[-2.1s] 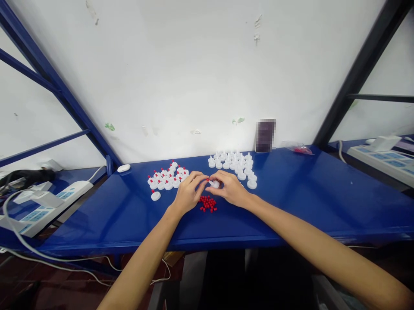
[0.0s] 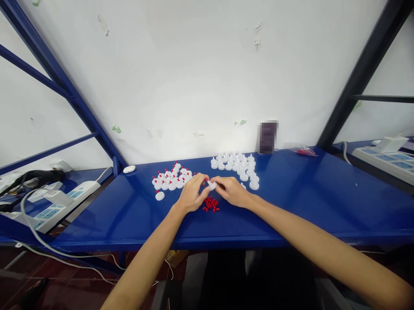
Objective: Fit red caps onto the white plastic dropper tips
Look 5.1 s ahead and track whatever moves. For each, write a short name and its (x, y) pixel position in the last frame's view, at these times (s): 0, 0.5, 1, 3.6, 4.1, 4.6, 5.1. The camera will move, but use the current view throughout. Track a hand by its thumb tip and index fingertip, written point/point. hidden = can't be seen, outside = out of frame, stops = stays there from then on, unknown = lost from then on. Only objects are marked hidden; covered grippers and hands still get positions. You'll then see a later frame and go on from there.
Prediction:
white plastic dropper tip: (212, 185) (200, 186) (192, 184) (191, 190) (191, 190) hidden hidden
white plastic dropper tip: (243, 187) (243, 187) (243, 187) (243, 187) (243, 187) (214, 189) (216, 182)
small red cap: (208, 180) hidden hidden (191, 185) hidden hidden hidden
left hand: (210, 186)/(210, 183) (200, 179)/(195, 187) (194, 181)/(190, 187) (192, 166)/(194, 169) (208, 170)/(210, 173) (210, 177)/(213, 177) (214, 180)/(218, 176)
right hand: (215, 186)/(210, 187) (232, 176)/(236, 177) (233, 179)/(234, 178) (218, 178)/(216, 177) (216, 183)/(214, 183) (218, 188)/(214, 185) (216, 184)/(218, 184)

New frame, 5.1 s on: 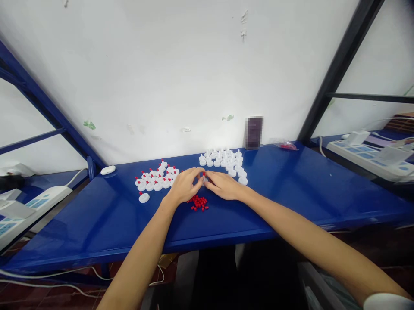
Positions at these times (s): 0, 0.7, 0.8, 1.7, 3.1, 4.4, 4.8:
white plastic dropper tip: (204, 180) (203, 181) (202, 181) (203, 178) (186, 179) hidden hidden
white plastic dropper tip: (232, 173) (232, 173) (232, 173) (232, 173) hidden (206, 185) (208, 178)
left hand: (202, 178)/(206, 174) (204, 183)/(204, 180) (204, 181)/(203, 181) (203, 180)/(205, 175) (192, 180)/(191, 175) (201, 190)/(199, 195) (204, 176)/(206, 177)
right hand: (204, 182)/(206, 182) (205, 178)/(210, 188) (205, 178)/(210, 187) (203, 180)/(207, 186) (221, 176)/(220, 178) (206, 189)/(207, 185) (208, 182)/(206, 176)

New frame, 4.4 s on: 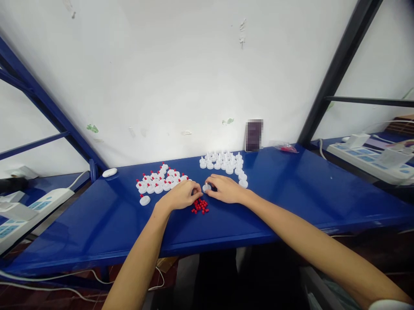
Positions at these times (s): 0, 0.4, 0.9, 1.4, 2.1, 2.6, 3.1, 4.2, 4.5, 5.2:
left hand: (202, 193)/(199, 198) (204, 179)/(206, 179) (203, 177)/(206, 176) (202, 177)/(205, 176) (202, 184)/(208, 169) (204, 183)/(205, 177) (203, 182)/(200, 183) (204, 184)/(198, 186) (204, 184)/(201, 183) (205, 184)/(208, 174)
right hand: (207, 191)/(207, 188) (208, 185)/(207, 179) (206, 186)/(207, 182) (205, 185)/(205, 180) (203, 181)/(202, 181) (203, 182)/(204, 183) (204, 186)/(209, 191) (205, 186)/(208, 191) (207, 185)/(205, 185) (206, 182)/(206, 183)

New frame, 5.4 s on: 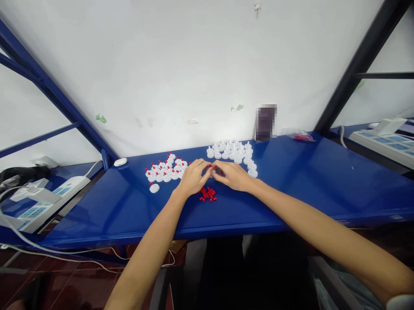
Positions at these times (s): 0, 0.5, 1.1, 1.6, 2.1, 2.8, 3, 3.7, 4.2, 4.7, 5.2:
white plastic dropper tip: (210, 172) (199, 172) hidden hidden hidden hidden hidden hidden hidden hidden hidden
left hand: (211, 169)/(214, 167) (200, 167)/(198, 167) (171, 152)/(175, 157) (180, 160)/(182, 163) (182, 161)/(183, 164) (177, 161)/(177, 163) (179, 160)/(178, 162) (181, 158)/(179, 161) (210, 170)/(210, 171) (213, 182)/(207, 185) (212, 186)/(211, 184)
right hand: (213, 174)/(214, 173) (217, 174)/(215, 174) (217, 174)/(215, 175) (222, 166)/(221, 165) (224, 168)/(221, 160) (223, 168)/(219, 162) (219, 170)/(215, 164) (219, 171)/(213, 165) (218, 173)/(209, 164) (220, 173)/(214, 164) (220, 174)/(214, 167)

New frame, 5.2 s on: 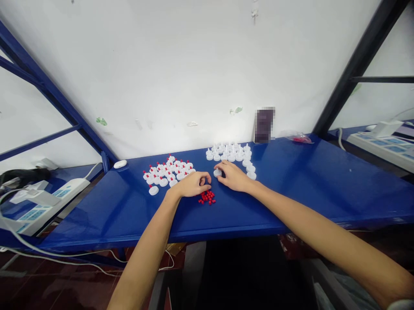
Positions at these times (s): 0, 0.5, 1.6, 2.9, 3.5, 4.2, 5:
white plastic dropper tip: (217, 172) (217, 172) (216, 172) (216, 172) (213, 174) (212, 172) (210, 176)
left hand: (211, 188)/(210, 186) (210, 188)/(211, 186) (212, 189)/(209, 187) (204, 180)/(209, 180) (207, 166)/(207, 165) (209, 175)/(210, 165) (209, 178)/(210, 175)
right hand: (219, 176)/(213, 170) (219, 175)/(213, 169) (217, 176)/(214, 172) (215, 174)/(212, 169) (211, 178)/(211, 174) (210, 174)/(211, 177) (210, 176)/(212, 182)

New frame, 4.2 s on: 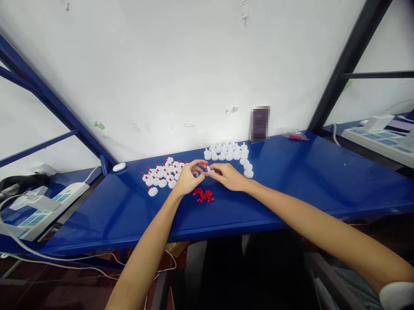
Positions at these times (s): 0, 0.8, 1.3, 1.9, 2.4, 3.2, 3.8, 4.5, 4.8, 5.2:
white plastic dropper tip: (210, 171) (208, 175) (206, 177) (203, 175) (203, 175) (203, 176) (204, 174) (191, 174) hidden hidden
white plastic dropper tip: (248, 166) (248, 166) (248, 166) (248, 166) (248, 166) (248, 166) (248, 166) (223, 168) stops
left hand: (207, 174)/(208, 164) (208, 177)/(208, 174) (208, 177)/(203, 180) (204, 174)/(200, 181) (203, 175)/(198, 180) (203, 179)/(195, 180) (202, 166)/(200, 174) (195, 171)/(192, 172) (194, 167)/(192, 172) (212, 180)/(208, 187)
right hand: (208, 173)/(209, 176) (208, 175)/(210, 181) (207, 175)/(209, 184) (228, 156)/(230, 154) (228, 161)/(231, 159) (207, 181)/(210, 184) (209, 176)/(206, 173) (221, 169)/(221, 167) (218, 170)/(216, 164) (220, 171)/(221, 168)

